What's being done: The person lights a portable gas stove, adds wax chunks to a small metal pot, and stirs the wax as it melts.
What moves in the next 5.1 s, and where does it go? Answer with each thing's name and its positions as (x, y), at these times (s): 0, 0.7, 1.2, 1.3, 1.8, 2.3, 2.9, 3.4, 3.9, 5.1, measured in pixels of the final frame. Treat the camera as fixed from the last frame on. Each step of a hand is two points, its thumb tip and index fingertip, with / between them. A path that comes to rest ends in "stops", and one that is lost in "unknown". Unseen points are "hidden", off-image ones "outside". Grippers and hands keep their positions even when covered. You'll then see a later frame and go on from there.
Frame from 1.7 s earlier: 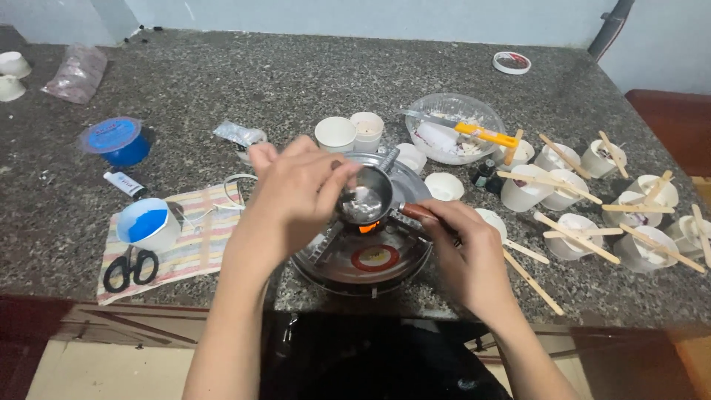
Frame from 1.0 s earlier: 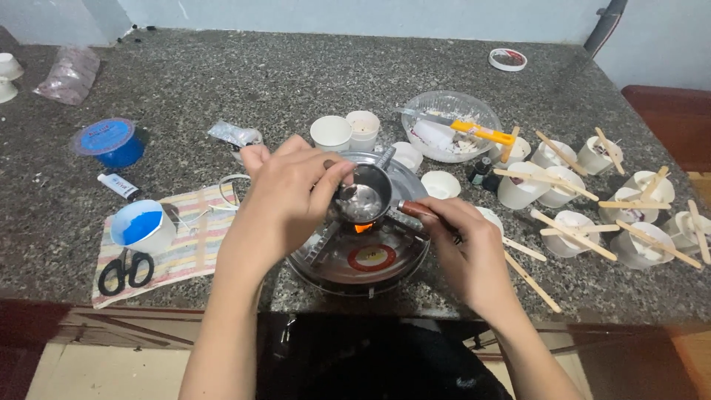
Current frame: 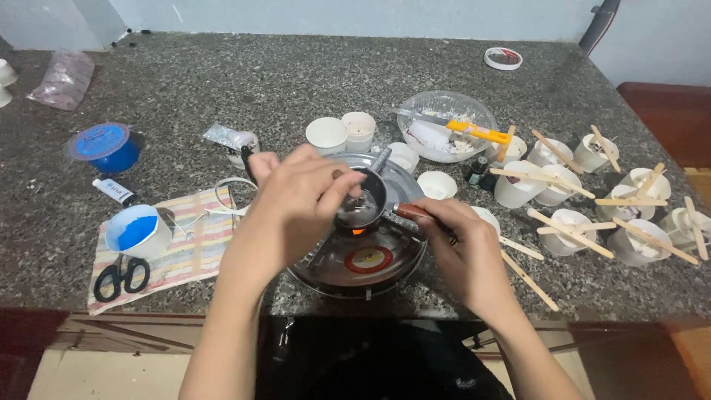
small metal pot with wooden handle: (360, 199) (360, 197) (361, 197) (360, 197) (358, 196) (358, 199) (357, 198) (362, 195) (406, 161) (441, 173)
metal spoon: (351, 196) (351, 195) (360, 197) (349, 194) (344, 189) (348, 198) (341, 190) (354, 194) (369, 161) (432, 188)
left hand: (353, 169)/(357, 203) (351, 172)/(349, 210) (361, 173)/(371, 198) (355, 172)/(358, 195) (352, 170)/(356, 183) (353, 171)/(359, 202) (348, 168)/(355, 189) (357, 170)/(366, 196) (344, 161)/(337, 112) (160, 109)/(172, 88)
right hand: (420, 218)/(401, 207) (419, 218)/(402, 205) (418, 215)/(399, 206) (421, 215)/(400, 206) (419, 214)/(399, 204) (418, 217)/(399, 206) (418, 216)/(400, 205) (425, 212)/(407, 202) (487, 183)/(466, 165) (499, 181)/(481, 176)

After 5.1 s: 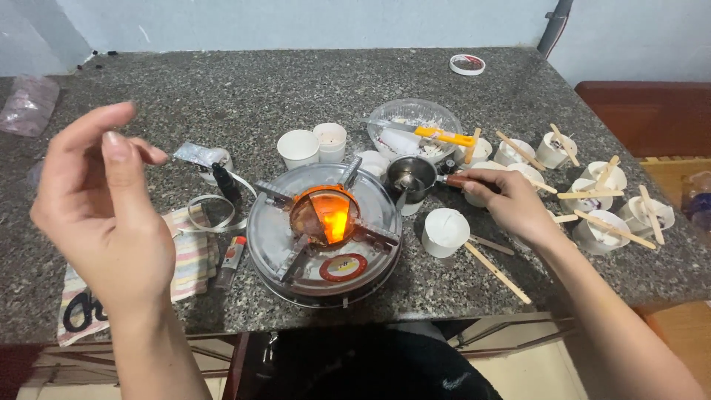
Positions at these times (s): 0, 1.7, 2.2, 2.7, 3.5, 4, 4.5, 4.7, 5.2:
metal spoon: (403, 193) (407, 191) (422, 190) (425, 192) (428, 196) stops
knife with yellow handle: (422, 131) (422, 131) (422, 131) (422, 131) (422, 131) (422, 131) (421, 127) (422, 113) (399, 120)
right hand: (466, 182)/(448, 178) (484, 198)/(479, 176) (492, 177)/(486, 165) (492, 184)/(485, 170) (489, 188)/(485, 172) (470, 127)/(465, 111) (431, 142)/(425, 132) (419, 131)/(421, 130) (386, 151)/(398, 125)

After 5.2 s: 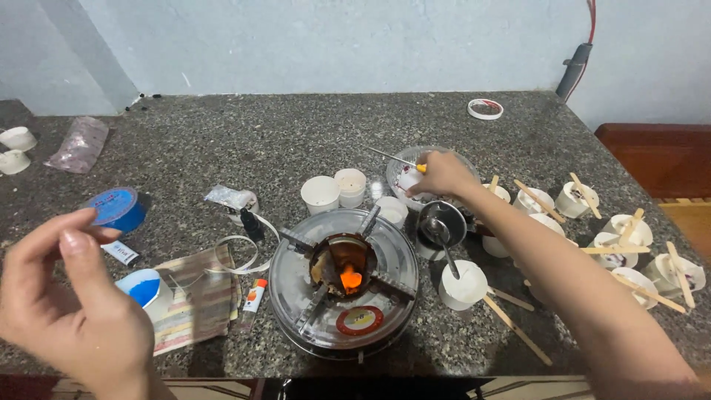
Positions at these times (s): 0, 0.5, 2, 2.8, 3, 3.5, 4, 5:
knife with yellow handle: (418, 167) (455, 128) (477, 123) (480, 129) (480, 125) (488, 126) (511, 120) (454, 134)
white wax block: (411, 181) (428, 160) (447, 160) (450, 164) (449, 161) (460, 164) (471, 150) (372, 130)
left hand: (67, 229)/(86, 216) (75, 228)/(97, 214) (428, 174)/(423, 144) (437, 167)/(426, 153) (433, 163)/(424, 156) (424, 172)/(414, 164) (425, 161)/(427, 140) (338, 176)/(346, 171)
right hand: (405, 195)/(416, 170) (424, 163)/(436, 151) (443, 160)/(453, 146) (449, 163)/(460, 152) (448, 158)/(458, 147) (459, 160)/(478, 151) (467, 143)/(491, 140) (380, 112)/(387, 129)

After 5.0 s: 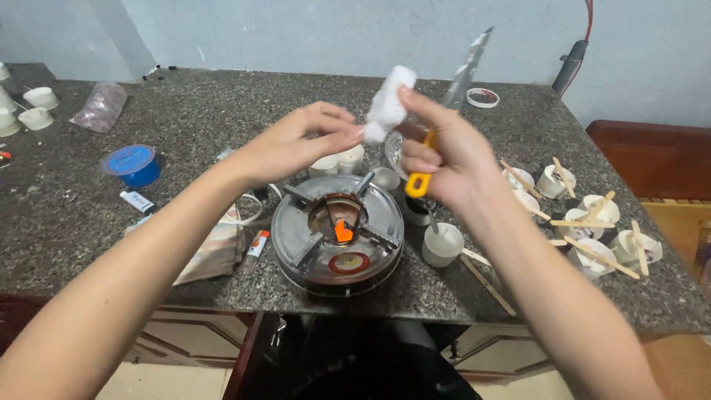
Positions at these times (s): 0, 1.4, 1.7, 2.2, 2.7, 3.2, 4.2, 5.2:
knife with yellow handle: (449, 109) (253, 276) (241, 285) (239, 287) (253, 296) (251, 294) (247, 289) (254, 283)
white wax block: (389, 103) (218, 268) (224, 270) (233, 262) stops
left hand: (360, 134)/(365, 138) (224, 289)/(208, 278) (230, 292)/(207, 281) (207, 213)/(224, 202) (249, 249)/(255, 225) (249, 249)/(259, 231) (213, 250)/(230, 222) (234, 230)/(264, 218)
right hand: (396, 88)/(400, 105) (233, 304)/(257, 277) (265, 317)/(254, 299) (264, 318)/(256, 303) (260, 308)/(270, 306) (269, 321)/(268, 301) (256, 310)/(269, 305) (272, 326)/(267, 290)

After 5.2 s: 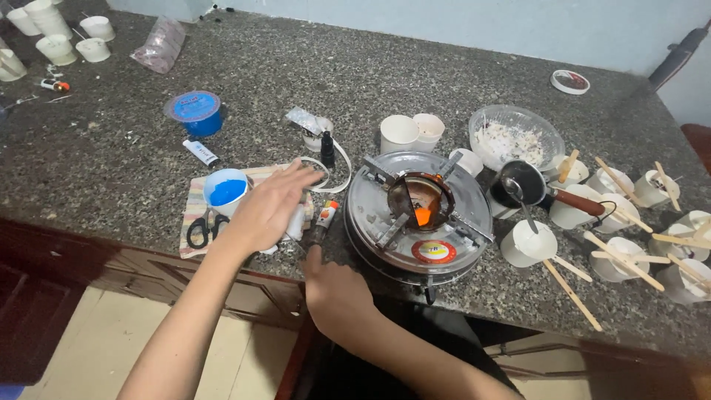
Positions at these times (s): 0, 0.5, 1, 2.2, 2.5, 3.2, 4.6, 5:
knife with yellow handle: (304, 244) hidden hidden (300, 237) (301, 229) (330, 203) (586, 210) (505, 229)
white wax block: (295, 223) (295, 223) (295, 223) (295, 223) (295, 223) (291, 210) (514, 148) (514, 148)
left hand: (298, 187)/(322, 175) (317, 209)/(330, 191) (320, 214)/(335, 189) (293, 175)/(316, 165) (268, 237)/(265, 212) (306, 227)/(301, 189) (304, 163)/(297, 170) (260, 226)/(271, 214)
right hand: (323, 291)/(317, 252) (320, 288)/(316, 271) (315, 282)/(319, 264) (322, 273)/(322, 240) (327, 276)/(322, 243) (360, 276)/(350, 212) (585, 231)/(561, 215) (515, 261)/(501, 244)

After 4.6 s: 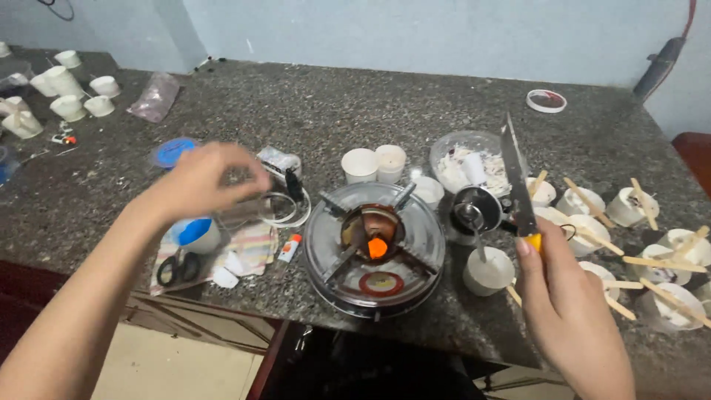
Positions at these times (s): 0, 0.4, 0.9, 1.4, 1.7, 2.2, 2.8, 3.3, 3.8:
knife with yellow handle: (527, 220) (452, 241) (420, 254) (328, 288) (281, 257) (270, 256) (269, 257) (266, 249) (256, 246)
small white wax slab: (234, 263) (234, 263) (246, 252) (243, 244) (244, 247) (229, 246) (230, 246) (225, 249) (217, 249)
left hand: (265, 185)/(262, 191) (237, 245)/(250, 234) (236, 248)/(248, 245) (245, 247)/(250, 238) (248, 248)/(249, 237) (252, 244)/(248, 236) (251, 243)/(244, 244) (244, 248)/(241, 240) (251, 252)/(240, 248)
right hand: (523, 240)/(508, 226) (459, 272)/(453, 255) (424, 279)/(420, 269) (338, 320)/(336, 293) (300, 320)/(298, 271) (289, 306)/(271, 248) (288, 312)/(269, 251) (292, 290)/(275, 251) (284, 304)/(262, 247)

